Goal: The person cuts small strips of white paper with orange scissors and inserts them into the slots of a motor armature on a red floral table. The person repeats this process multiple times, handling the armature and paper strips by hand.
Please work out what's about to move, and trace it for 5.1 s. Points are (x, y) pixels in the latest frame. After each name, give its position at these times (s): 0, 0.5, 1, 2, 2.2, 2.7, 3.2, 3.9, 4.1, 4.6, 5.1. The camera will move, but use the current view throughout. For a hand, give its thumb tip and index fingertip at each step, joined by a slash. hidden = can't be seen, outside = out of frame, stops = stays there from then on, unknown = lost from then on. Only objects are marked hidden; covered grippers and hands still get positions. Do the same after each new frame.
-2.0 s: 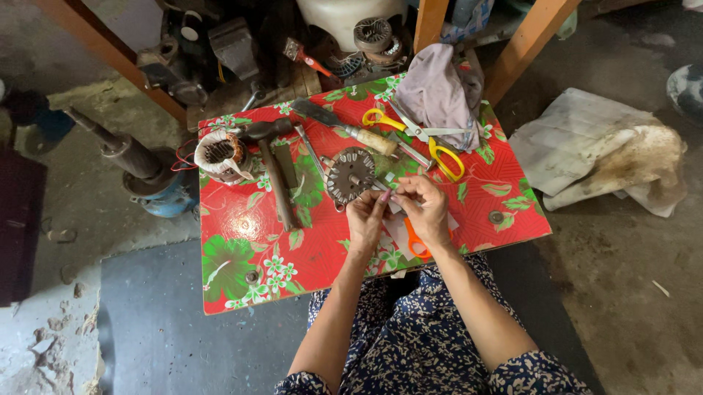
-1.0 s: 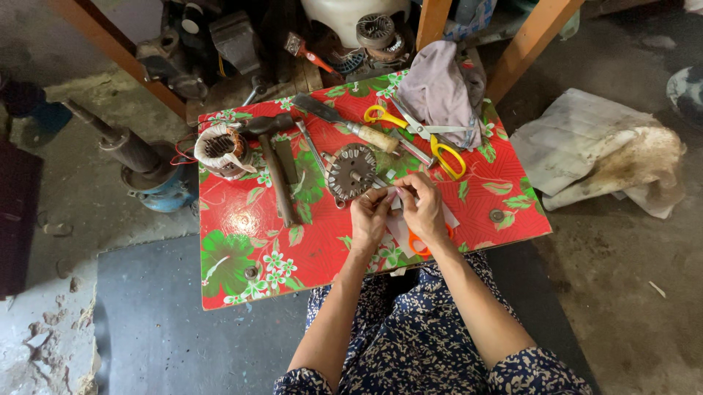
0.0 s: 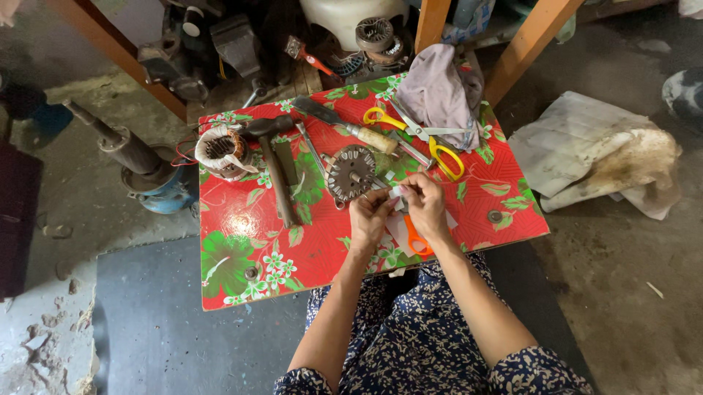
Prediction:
orange-handled scissors: (408, 218) (408, 218) (408, 218) (408, 218) (408, 218) (408, 218) (408, 218) (409, 220) (407, 220) (432, 233) (426, 238)
left hand: (394, 200)/(394, 191) (391, 196)/(394, 189) (387, 191)/(390, 192) (391, 192)/(393, 200) (385, 188)/(388, 196) (389, 192)/(391, 196) (389, 191)/(390, 195) stops
right hand: (404, 186)/(401, 187) (400, 188)/(400, 187) (399, 191)/(400, 183) (398, 196)/(395, 195) (398, 193)/(395, 184) (398, 195)/(402, 187) (397, 196)/(409, 180) (420, 235)/(427, 213) (420, 244)/(424, 214) (442, 252)/(442, 231) (434, 251)/(425, 250)

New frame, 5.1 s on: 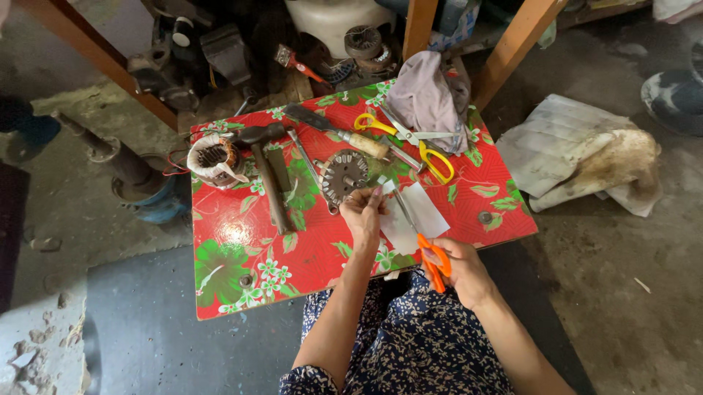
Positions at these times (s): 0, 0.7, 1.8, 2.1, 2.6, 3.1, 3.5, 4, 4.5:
orange-handled scissors: (421, 237) (410, 227) (411, 226) (410, 226) (410, 227) (422, 218) (416, 194) (413, 206) (413, 206)
left hand: (379, 189)/(380, 193) (385, 193)/(387, 193) (385, 191)/(387, 193) (384, 192)/(387, 193) (384, 194)/(387, 193) (385, 189)/(388, 191) (389, 194)/(389, 185) (393, 198)/(383, 177) (388, 191)/(390, 188)
right hand: (429, 250)/(420, 250) (418, 241)/(411, 236) (418, 239)/(410, 237) (418, 239)/(410, 238) (416, 244)/(410, 240) (424, 243)/(426, 226) (420, 207)/(423, 200) (394, 189)/(397, 187) (399, 187)/(399, 185)

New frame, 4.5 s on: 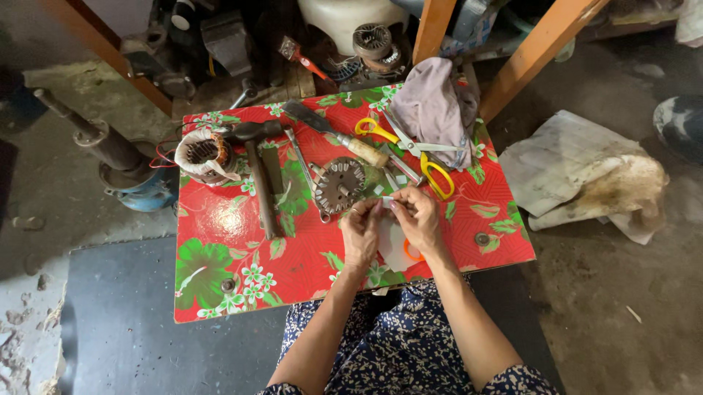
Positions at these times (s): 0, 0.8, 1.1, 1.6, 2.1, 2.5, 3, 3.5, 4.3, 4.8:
small white paper strip: (387, 203) (380, 208) (382, 212) (369, 210) (339, 201) (338, 178) (332, 178) stops
left hand: (380, 206)/(383, 202) (381, 209)/(381, 206) (380, 210)/(380, 207) (372, 207)/(371, 208) (336, 197)/(338, 198) (334, 197)/(302, 174) (340, 197)/(321, 192) (340, 198)/(323, 185) (339, 204)/(325, 186) (343, 203)/(328, 187)
right hand: (393, 203)/(392, 200) (388, 214)/(386, 209) (385, 218)/(386, 213) (378, 213)/(377, 210) (345, 202)/(341, 199) (342, 177)/(339, 174) stops

